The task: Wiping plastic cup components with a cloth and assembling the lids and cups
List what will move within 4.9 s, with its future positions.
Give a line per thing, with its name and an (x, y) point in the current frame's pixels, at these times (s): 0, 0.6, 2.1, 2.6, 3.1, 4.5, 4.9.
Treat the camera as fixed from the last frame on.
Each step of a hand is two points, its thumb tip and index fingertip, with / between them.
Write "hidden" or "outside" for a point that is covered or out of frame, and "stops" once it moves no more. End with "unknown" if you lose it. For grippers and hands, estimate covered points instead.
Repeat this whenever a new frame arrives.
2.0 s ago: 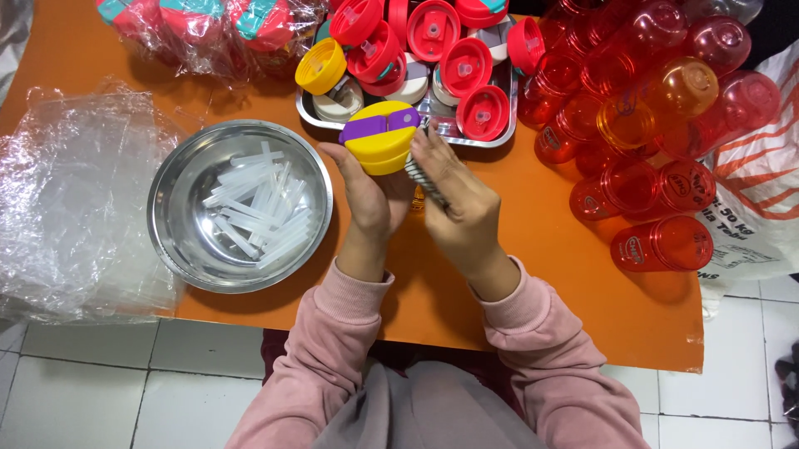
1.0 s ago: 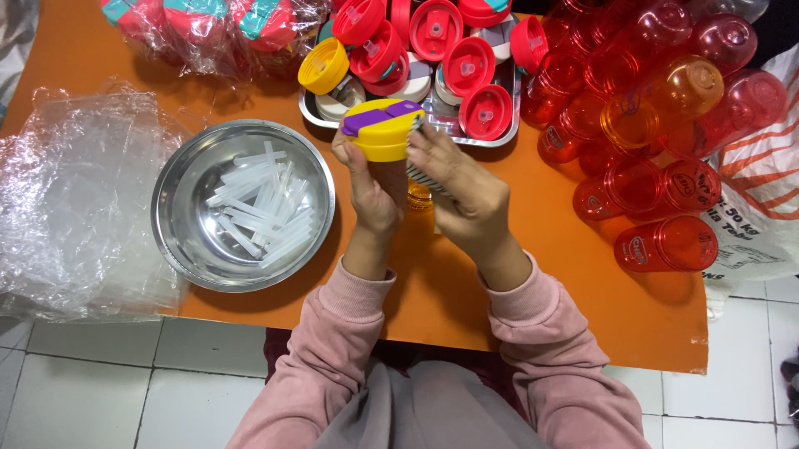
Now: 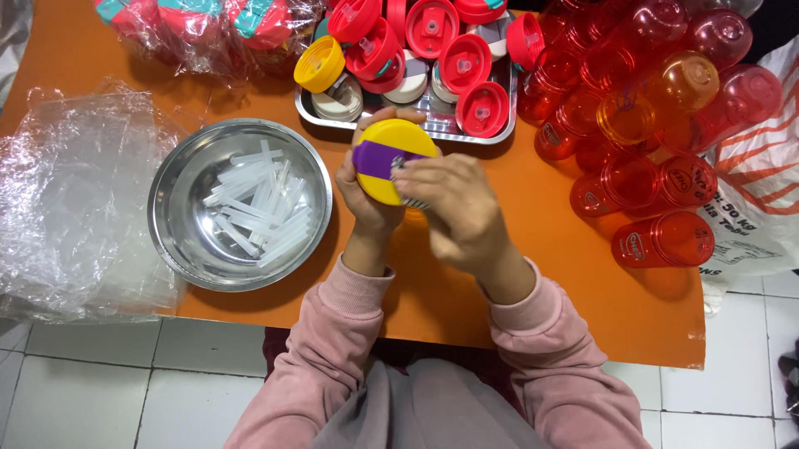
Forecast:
yellow lid with purple flip top: (396, 161) (399, 161) (395, 161) (412, 176) (419, 184) (382, 150) (428, 146)
dark green and white patterned cloth: (407, 182) (435, 172) (400, 190) (416, 186) (443, 176) (448, 172) (470, 182)
left hand: (347, 157)/(387, 115) (356, 161)/(385, 115) (353, 163)/(388, 120) (374, 170)/(416, 132) (391, 178)/(432, 138) (339, 154)/(359, 106) (450, 193)/(394, 105)
right hand: (426, 191)/(394, 189) (453, 155)/(440, 153) (405, 195)/(388, 198) (423, 194)/(410, 188) (449, 177)/(429, 168) (453, 173)/(443, 186) (457, 183)/(449, 155)

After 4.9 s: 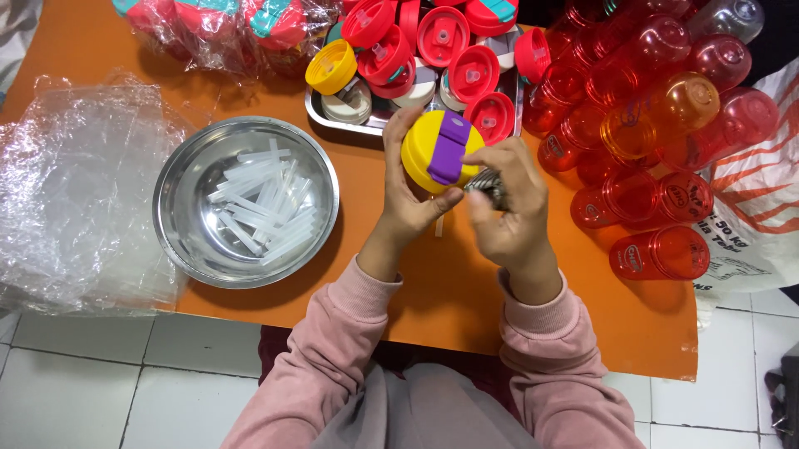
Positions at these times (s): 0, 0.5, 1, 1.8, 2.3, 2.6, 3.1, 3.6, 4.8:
yellow lid with purple flip top: (442, 151) (441, 150) (462, 169) (442, 160) (442, 163) (454, 168) (453, 160) (443, 157) (454, 168)
dark green and white patterned cloth: (484, 187) (505, 179) (527, 171) (466, 172) (457, 175) (469, 181) (510, 195) (522, 172) (493, 178)
left hand: (461, 197)/(410, 109) (472, 185)/(413, 114) (493, 215)/(445, 135) (479, 182)/(423, 126) (475, 182)/(430, 128) (479, 196)/(448, 131) (480, 195)/(444, 120) (484, 194)/(426, 116) (458, 187)/(439, 127)
right hand: (471, 187)/(464, 160) (446, 176)/(454, 156) (499, 145)/(486, 149) (471, 167)/(464, 172) (479, 173)/(452, 177) (496, 176)/(470, 191) (502, 193)/(497, 201) (487, 177)/(519, 152) (493, 165)/(474, 164)

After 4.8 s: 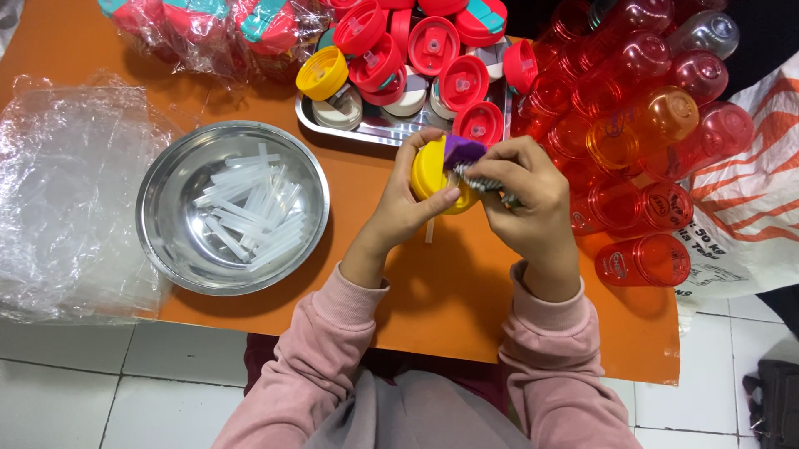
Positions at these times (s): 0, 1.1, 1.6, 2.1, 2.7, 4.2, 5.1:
yellow lid with purple flip top: (446, 173) (447, 177) (440, 175) (408, 155) (417, 171) (432, 194) (439, 187)
dark green and white patterned cloth: (484, 183) (495, 176) (480, 181) (497, 196) (468, 221) stops
left hand: (450, 192)/(431, 133) (472, 199)/(440, 146) (463, 196)/(431, 143) (432, 156)/(397, 123) (411, 160)/(409, 132) (415, 205)/(430, 156) (418, 157)/(444, 142)
right hand: (484, 171)/(466, 170) (491, 163)/(482, 155) (482, 171)/(473, 162) (492, 198)/(503, 176) (482, 164)/(470, 123) (422, 205)/(438, 164) (475, 157)/(478, 123)

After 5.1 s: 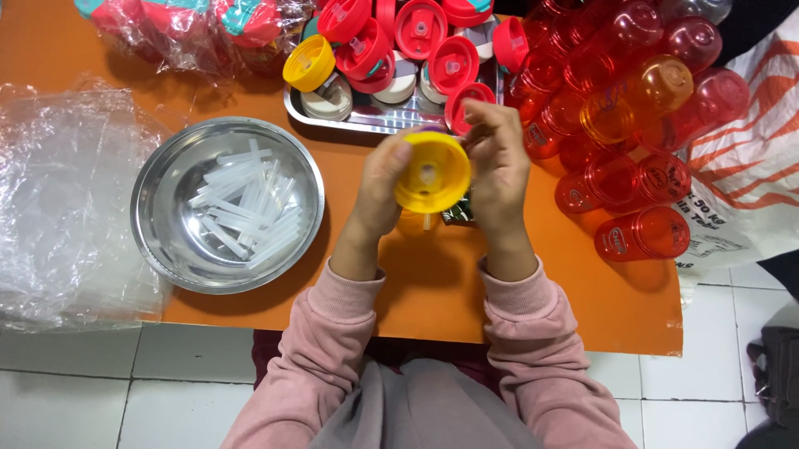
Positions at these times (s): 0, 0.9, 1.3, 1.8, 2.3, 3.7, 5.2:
yellow lid with purple flip top: (431, 172) (390, 142) (391, 150) (398, 159) (400, 163) (407, 170) (503, 164)
short translucent straw: (427, 221) (449, 204) (459, 163) (428, 162) (427, 168) (434, 180) (447, 158)
left hand: (407, 142)/(433, 126) (355, 116)/(380, 116) (362, 121)/(389, 119) (365, 135)/(392, 118) (380, 140)/(403, 120) (392, 160)/(417, 128) (433, 206)/(396, 124)
right hand: (464, 139)/(465, 105) (454, 233)/(463, 238) (486, 180)/(481, 166) (464, 174)/(450, 160) (456, 180)/(440, 164) (432, 178)/(427, 177) (477, 203)/(511, 126)

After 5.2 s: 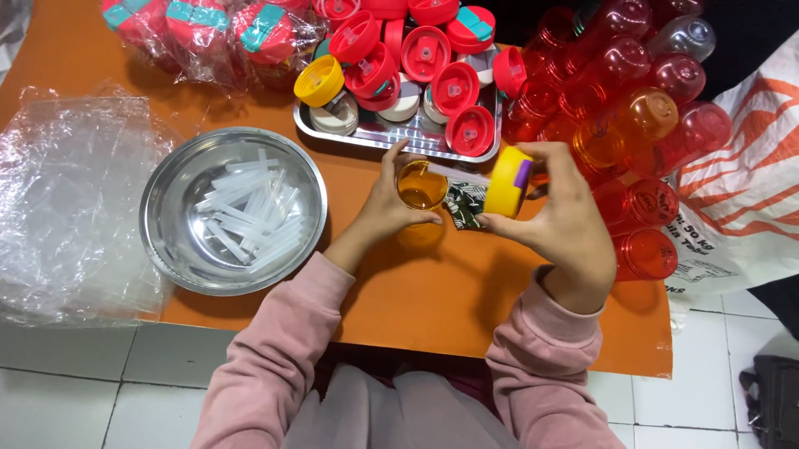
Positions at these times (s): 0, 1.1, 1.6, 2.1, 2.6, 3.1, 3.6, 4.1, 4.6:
yellow lid with purple flip top: (509, 182) (427, 178) (423, 185) (428, 183) stops
transparent orange cup: (422, 188) (416, 197) (415, 205) stops
left hand: (439, 221)/(407, 141) (439, 212)/(417, 159) (436, 219)/(427, 161) stops
right hand: (483, 218)/(518, 148) (415, 206)/(431, 131) (433, 220)/(410, 167) (425, 226)/(411, 165) (436, 212)/(420, 176) (419, 213)/(424, 164) (440, 212)/(420, 181) (424, 210)/(425, 166) (441, 205)/(424, 150)

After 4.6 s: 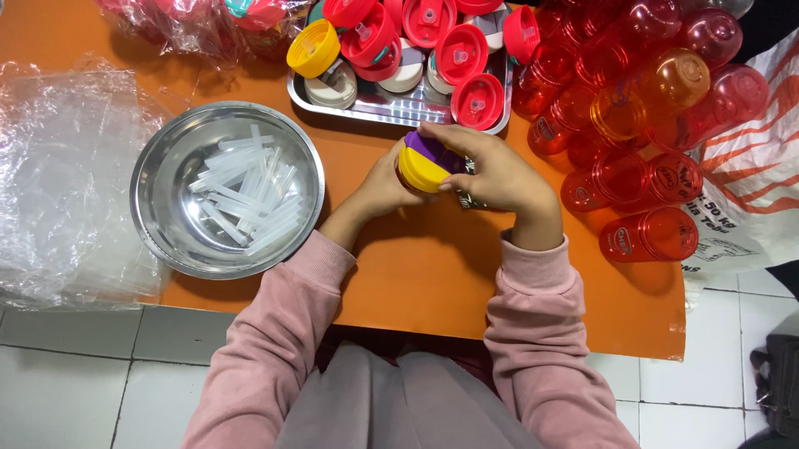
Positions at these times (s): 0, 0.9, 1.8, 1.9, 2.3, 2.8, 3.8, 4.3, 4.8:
right hand: (440, 187)/(421, 129) (407, 196)/(414, 142) (421, 207)/(421, 125) (435, 205)/(414, 139) (434, 206)/(415, 123) (428, 210)/(428, 114) (402, 197)/(410, 139) (406, 190)/(414, 141) (402, 188)/(413, 140)

